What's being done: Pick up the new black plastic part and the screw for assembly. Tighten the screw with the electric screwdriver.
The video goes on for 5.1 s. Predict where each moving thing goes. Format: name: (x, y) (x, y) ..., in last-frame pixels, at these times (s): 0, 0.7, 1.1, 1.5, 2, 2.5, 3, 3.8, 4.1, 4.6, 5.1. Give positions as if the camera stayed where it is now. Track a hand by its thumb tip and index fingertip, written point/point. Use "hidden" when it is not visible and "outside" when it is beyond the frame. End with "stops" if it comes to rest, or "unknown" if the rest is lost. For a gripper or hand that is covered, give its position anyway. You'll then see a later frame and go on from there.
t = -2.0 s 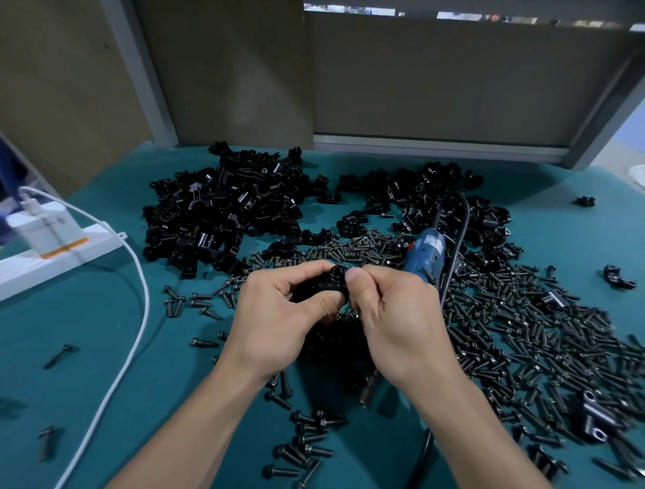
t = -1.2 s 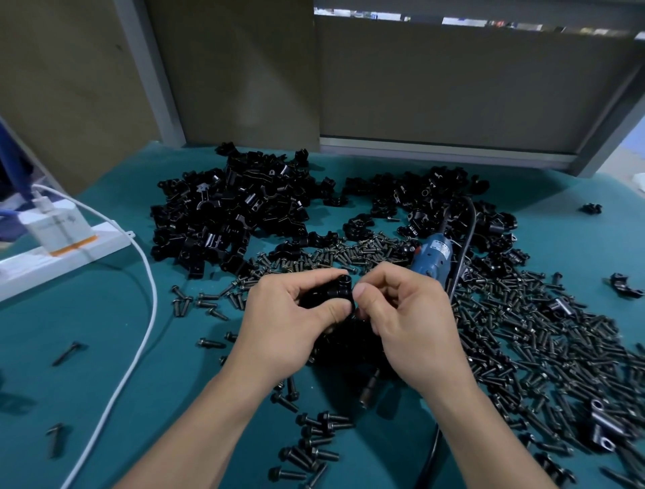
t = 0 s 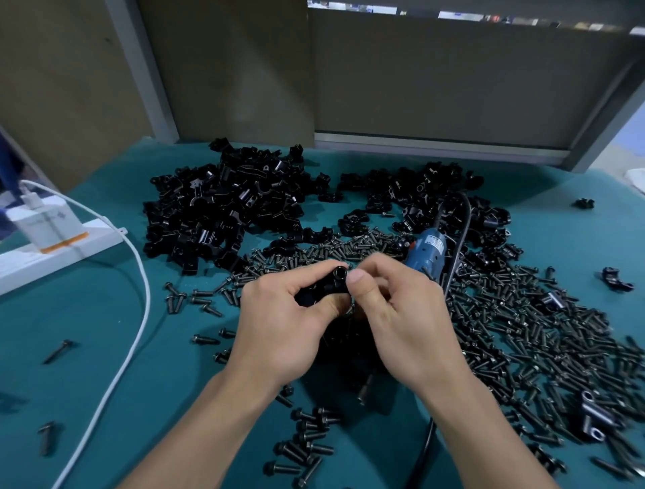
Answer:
blue electric screwdriver: (424, 260) (424, 260) (412, 290) (421, 283) (477, 271) (477, 267) (482, 271) (500, 266) (494, 266) (492, 268) (487, 270)
black plastic clamp assembly: (324, 286) (325, 285) (313, 281) (313, 282) (310, 283) (316, 289) (329, 299) (326, 300) (321, 300) (322, 302) (326, 304)
dark metal screw: hidden (349, 285) (333, 279) (336, 280) (334, 283) (338, 287) (348, 302) hidden hidden hidden hidden
left hand: (347, 293)/(354, 265) (351, 295)/(354, 264) (340, 285)/(331, 252) (341, 289)/(332, 258) (337, 288)/(329, 258) (337, 298)/(329, 265) (351, 312)/(342, 272) (345, 310)/(340, 277) (341, 312)/(332, 277) (343, 316)/(335, 278) (348, 317)/(340, 283)
right hand: (349, 271)/(357, 301) (350, 278)/(359, 301) (417, 272)/(438, 280) (391, 275)/(426, 286) (453, 238)/(470, 243) (452, 238)/(466, 234) (469, 241)/(483, 240) (479, 238)/(500, 245) (471, 242)/(492, 248) (469, 244)/(490, 250) (466, 245)/(485, 249)

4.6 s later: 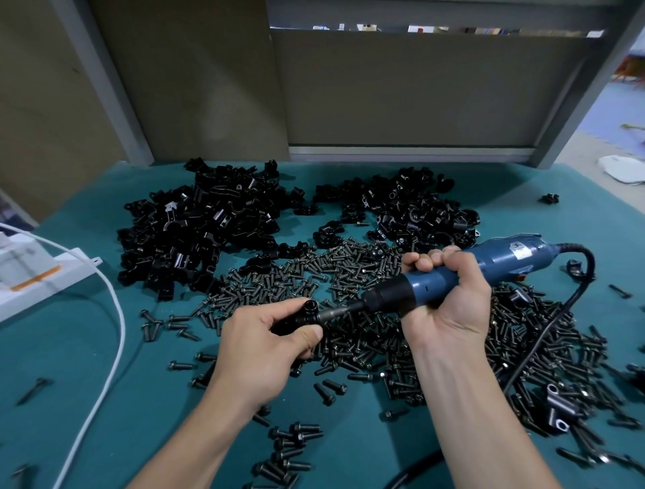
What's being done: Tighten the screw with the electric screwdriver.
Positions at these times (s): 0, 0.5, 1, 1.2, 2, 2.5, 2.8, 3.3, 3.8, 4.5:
blue electric screwdriver: (444, 277) (440, 280) (438, 276) (448, 281) (397, 280) stops
black plastic clamp assembly: (296, 318) (300, 320) (305, 327) (271, 306) (259, 294) (275, 309) (287, 305) (298, 306) (308, 315) (304, 318)
dark metal screw: hidden hidden hidden hidden hidden hidden (349, 294) (330, 304) (332, 310) hidden
left hand: (318, 330)/(308, 293) (322, 331)/(312, 298) (320, 332)/(318, 315) (284, 302)/(278, 287) (276, 293)/(287, 284) (298, 305)/(302, 299) (311, 316)/(308, 308) (327, 320)/(323, 306) (330, 335)/(333, 306) (329, 337)/(330, 311)
right hand: (431, 251)/(450, 257) (429, 253)/(446, 256) (435, 249)/(436, 237) (444, 244)/(445, 245) (382, 313)/(374, 316) (360, 346)/(368, 351) (362, 295)/(353, 294) (343, 298)/(339, 305) (334, 293)/(347, 330) (333, 301)/(340, 332)

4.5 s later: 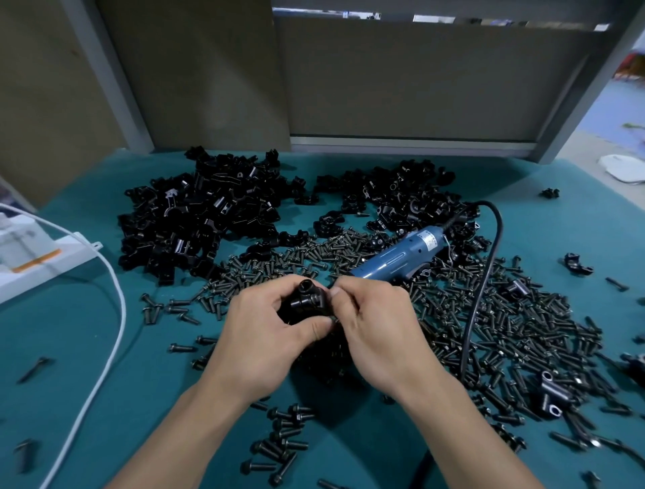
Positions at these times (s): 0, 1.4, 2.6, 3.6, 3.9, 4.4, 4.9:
blue electric screwdriver: (389, 263) (364, 267) (430, 235) (430, 241) (425, 243) (424, 241) (420, 243)
black plastic clamp assembly: (304, 302) (262, 278) (287, 288) (297, 305) (298, 306) (290, 309) (291, 310)
dark metal screw: hidden (280, 278) (314, 297) (316, 306) hidden hidden hidden
left hand: (328, 322)/(330, 296) (283, 282)/(275, 278) (309, 292)/(287, 292) (319, 314)/(300, 307) (320, 316)/(303, 312) (324, 314)/(289, 325) (325, 314)/(291, 317)
right hand: (333, 287)/(339, 317) (389, 246)/(390, 260) (414, 198)/(426, 202) (399, 221)/(417, 221) (398, 223)/(416, 223) (394, 223)/(412, 221) (394, 223)/(411, 221)

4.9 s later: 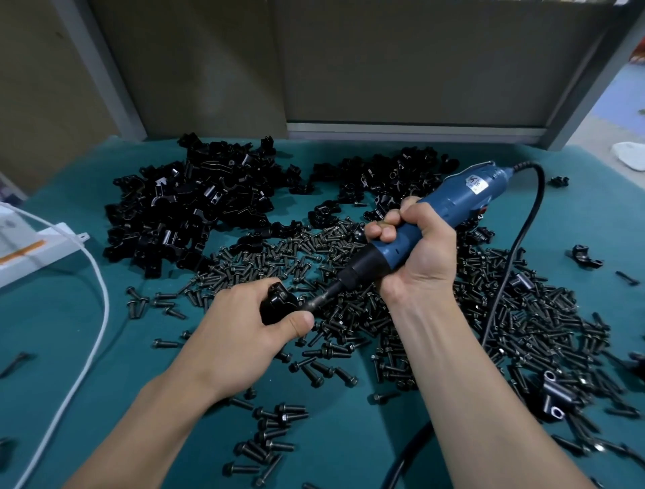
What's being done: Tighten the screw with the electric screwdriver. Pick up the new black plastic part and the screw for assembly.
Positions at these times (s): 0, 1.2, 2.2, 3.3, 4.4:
blue electric screwdriver: (413, 235) (436, 223) (386, 267) hidden (402, 244)
black plastic clamp assembly: (279, 305) (316, 340) (241, 250) outside outside
left hand: (314, 309)/(280, 312) (325, 308)/(331, 365) (251, 252)/(256, 265) outside (245, 268)/(262, 250)
right hand: (389, 213)/(407, 211) (432, 189)/(434, 182) (394, 253)/(410, 237) outside (281, 209)/(273, 201)

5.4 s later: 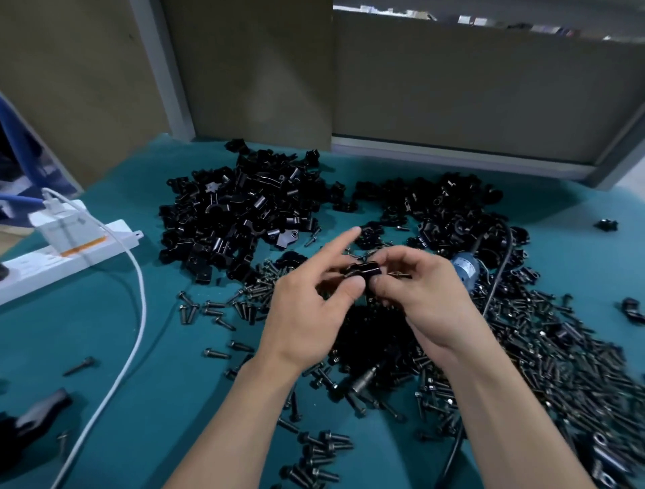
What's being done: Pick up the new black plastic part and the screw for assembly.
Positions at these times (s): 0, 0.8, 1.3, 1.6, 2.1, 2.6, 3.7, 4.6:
black plastic bracket part: (363, 272) (363, 275) (370, 288) (368, 276) (338, 284) (312, 279) (331, 295) (330, 307)
small black plastic clamp half: (370, 238) (370, 238) (370, 238) (370, 238) (370, 238) (364, 236) (347, 311) (347, 294)
left hand: (360, 277)/(364, 228) (377, 293)/(374, 252) (371, 280)/(373, 273) (357, 262)/(373, 263) (348, 285)/(370, 278) (323, 253)/(326, 272) (361, 297)/(341, 309) (342, 260)/(360, 322)
right hand: (364, 284)/(366, 266) (374, 282)/(362, 289) (364, 303)/(363, 279) (367, 284)/(368, 266) (364, 286)/(359, 273) (376, 237)/(367, 229) (358, 317)/(348, 284) (351, 304)/(346, 282)

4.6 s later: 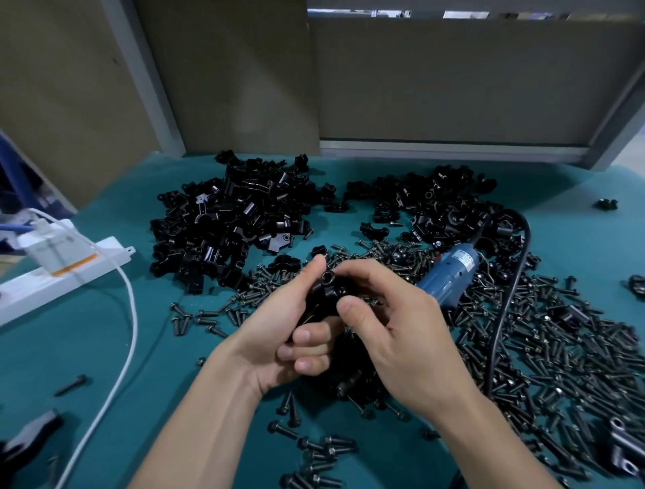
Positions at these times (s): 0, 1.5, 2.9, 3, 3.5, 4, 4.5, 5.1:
black plastic bracket part: (319, 303) (314, 278) (316, 312) (317, 312) (326, 324) (324, 318) stops
small black plastic clamp half: (336, 289) (324, 273) (335, 304) (337, 303) (345, 316) (340, 310) stops
dark metal screw: hidden (400, 326) (347, 306) (350, 306) hidden hidden hidden (350, 309)
left hand: (328, 255)/(351, 316) (319, 264)/(322, 255) (351, 317)/(327, 278) (359, 319)/(333, 283) (365, 328)/(357, 278) (357, 319)/(362, 286) (350, 319)/(358, 292) (352, 315)/(357, 293)
right hand: (340, 298)/(332, 276) (389, 318)/(400, 329) (345, 292)/(352, 314) (348, 287)/(355, 314) (358, 278)/(361, 328) (348, 283)/(356, 320) (348, 286)/(359, 328) (356, 305)/(351, 311)

